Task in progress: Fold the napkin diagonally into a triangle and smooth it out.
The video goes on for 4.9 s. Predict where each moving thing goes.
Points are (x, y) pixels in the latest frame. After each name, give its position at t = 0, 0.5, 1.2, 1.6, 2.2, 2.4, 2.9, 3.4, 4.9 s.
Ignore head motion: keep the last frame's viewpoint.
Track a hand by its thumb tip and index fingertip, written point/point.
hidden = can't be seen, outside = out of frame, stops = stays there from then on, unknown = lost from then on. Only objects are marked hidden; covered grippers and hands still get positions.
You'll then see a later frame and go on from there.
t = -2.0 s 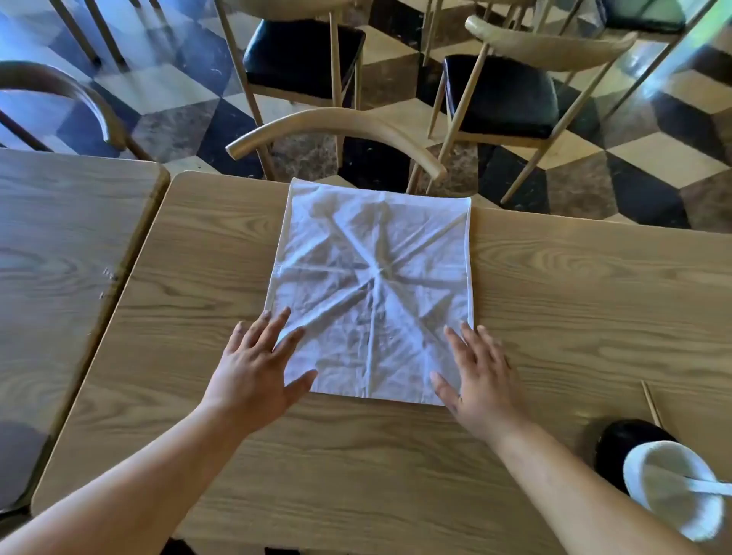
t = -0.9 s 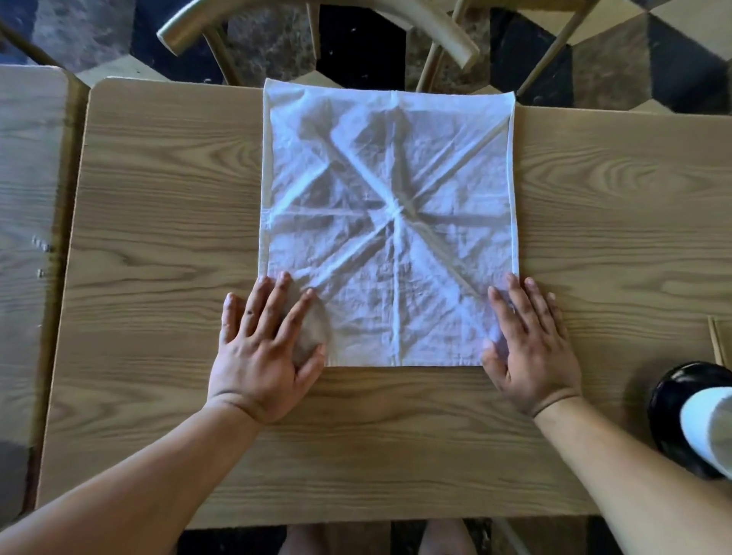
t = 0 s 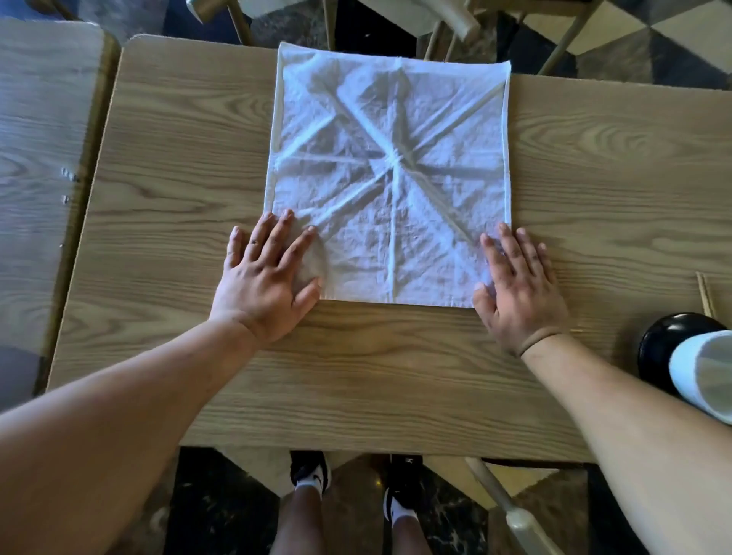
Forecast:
white cloth napkin: (391, 177) (386, 250) (388, 296) (388, 297) (387, 297) (386, 295) (352, 270) (331, 245) (343, 255)
left hand: (317, 280)/(307, 226) (305, 380)/(296, 321) (300, 431)/(294, 370) (295, 380)/(281, 355) (280, 297)/(224, 254) (278, 281)/(217, 235) (279, 212)/(224, 166) (259, 199)/(215, 156) (271, 208)/(224, 168)
right hand: (481, 287)/(488, 241) (483, 375)/(492, 324) (488, 437)/(498, 379) (490, 474)/(499, 420) (512, 430)/(506, 416) (491, 387)/(491, 377) (393, 200)/(391, 196) (282, 109)/(284, 115) (477, 183)/(483, 150)

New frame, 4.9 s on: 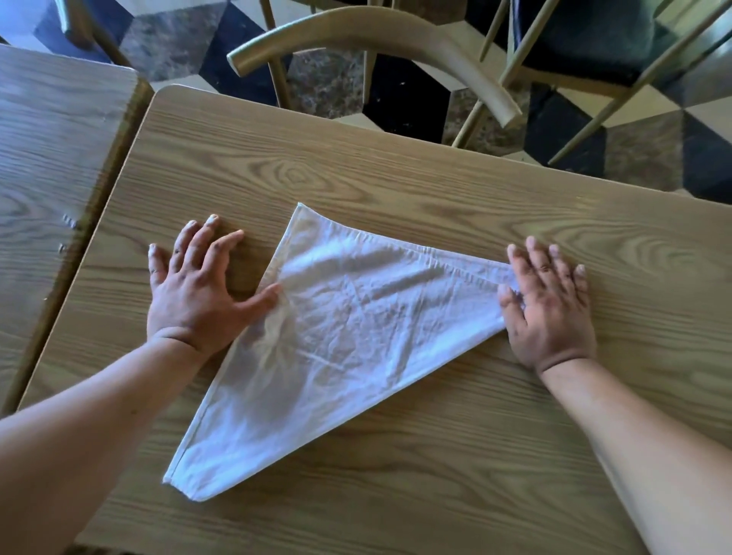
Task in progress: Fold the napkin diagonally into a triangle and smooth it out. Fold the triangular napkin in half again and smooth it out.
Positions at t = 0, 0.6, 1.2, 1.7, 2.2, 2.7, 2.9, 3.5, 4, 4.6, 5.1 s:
white cloth napkin: (349, 332) (340, 319) (349, 327) (346, 325) (352, 323) (367, 302) (338, 316) (351, 324) (355, 328) (339, 328) (257, 384)
left hand: (278, 287)/(236, 234) (478, 318)/(475, 272) (259, 419)/(250, 360) (262, 416)/(250, 356) (261, 418)/(252, 357) (380, 361)/(370, 331) (495, 325)/(486, 283) (255, 435)/(242, 368) (255, 435)/(243, 367) (257, 436)/(245, 368) (183, 466)/(178, 430)
right hand: (506, 288)/(515, 249) (510, 286)/(518, 248) (508, 288)/(516, 250) (400, 332)/(395, 278) (499, 299)/(500, 259) (501, 299)/(499, 258) (501, 296)/(499, 258) (502, 299)/(500, 257) (505, 305)/(552, 288) (468, 322)/(500, 278) (243, 443)/(222, 435)

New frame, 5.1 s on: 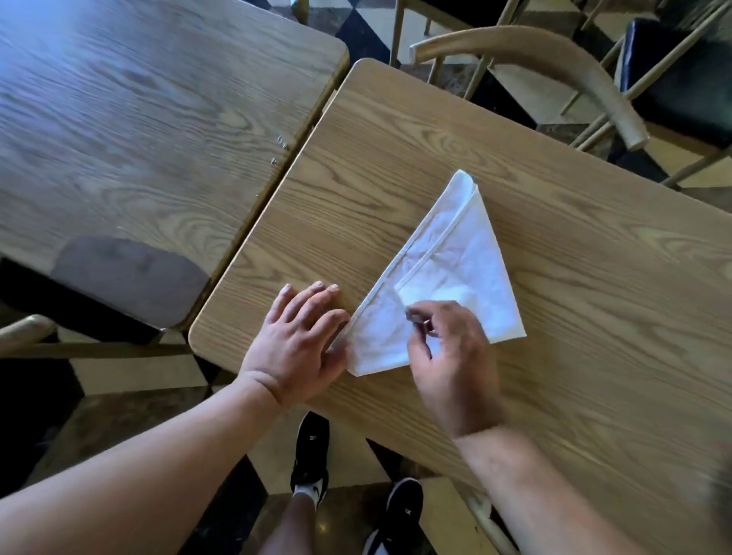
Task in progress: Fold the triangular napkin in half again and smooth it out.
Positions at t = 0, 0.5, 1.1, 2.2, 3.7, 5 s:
white cloth napkin: (448, 280) (434, 289) (436, 293) (430, 311) (440, 290) (436, 293)
left hand: (343, 346)/(338, 320) (336, 330)/(338, 319) (347, 349)/(334, 318) (465, 282)/(488, 249) (390, 342)/(378, 284) (388, 346)/(375, 289)
right hand: (421, 326)/(414, 312) (362, 380)/(364, 366) (506, 384)/(511, 337) (508, 388)/(514, 335) (508, 386)/(513, 336) (457, 235)/(460, 242)

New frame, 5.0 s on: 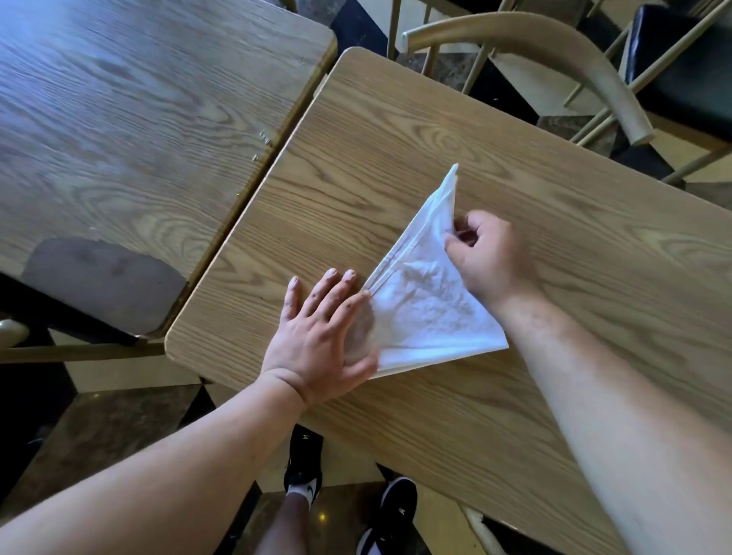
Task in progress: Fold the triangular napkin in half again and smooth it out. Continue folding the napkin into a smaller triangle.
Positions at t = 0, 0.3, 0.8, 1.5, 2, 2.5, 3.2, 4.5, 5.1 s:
white cloth napkin: (426, 298) (382, 323) (400, 329) (398, 332) (380, 330) (408, 329) (403, 328) (416, 331) (428, 336)
left hand: (375, 353)/(363, 293) (321, 364)/(315, 346) (314, 354)/(317, 346) (328, 370)/(312, 342) (480, 353)/(477, 317) (381, 316)/(380, 270) (381, 317)/(380, 270) (391, 336)/(382, 270) (396, 368)/(381, 308)
right hand: (448, 237)/(451, 244) (403, 323)/(398, 321) (365, 384)/(368, 366) (459, 402)/(469, 346) (454, 399)/(472, 345) (457, 401)/(467, 344) (412, 371)/(424, 322) (484, 355)/(486, 359) (470, 348)/(477, 340)

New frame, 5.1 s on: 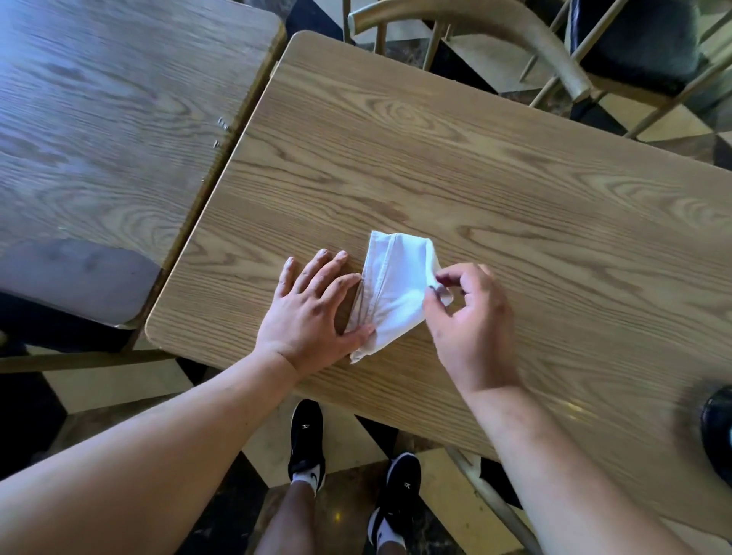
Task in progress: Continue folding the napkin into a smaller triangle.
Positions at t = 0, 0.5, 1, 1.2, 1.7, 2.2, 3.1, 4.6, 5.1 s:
white cloth napkin: (395, 286) (385, 290) (388, 290) (386, 296) (384, 299) (385, 302) (391, 307) (398, 313) (388, 302)
left hand: (372, 326)/(352, 273) (351, 302)/(354, 275) (367, 315)/(352, 276) (366, 316)/(352, 277) (356, 272)/(364, 231) (386, 259)/(391, 246) (376, 258)/(364, 262) (406, 290)/(412, 253) (383, 268)/(385, 231)
right hand: (434, 292)/(438, 283) (372, 341)/(372, 338) (372, 363)/(377, 313) (412, 368)/(414, 312) (415, 368)/(415, 312) (416, 358)/(418, 314) (410, 295)/(416, 273) (399, 392)/(410, 326) (397, 394)/(410, 326)

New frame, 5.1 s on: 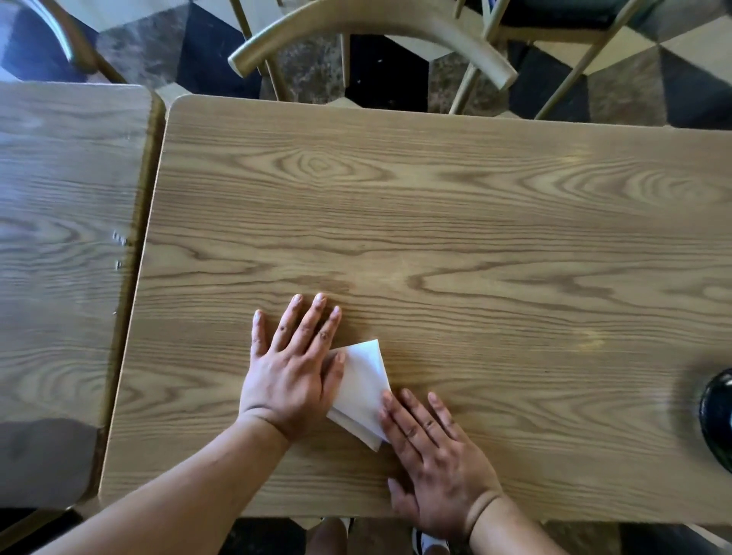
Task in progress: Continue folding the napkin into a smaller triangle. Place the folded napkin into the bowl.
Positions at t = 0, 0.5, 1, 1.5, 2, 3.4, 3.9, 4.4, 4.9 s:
white cloth napkin: (355, 387) (352, 382) (355, 390) (508, 404) outside outside outside outside outside
left hand: (339, 354)/(331, 308) (358, 377)/(332, 313) (356, 375)/(323, 363) (510, 406)/(488, 402) outside outside outside outside outside
right hand: (389, 480)/(384, 406) (390, 481)/(384, 406) (385, 483)/(380, 407) (513, 411)/(509, 397) outside outside outside outside outside

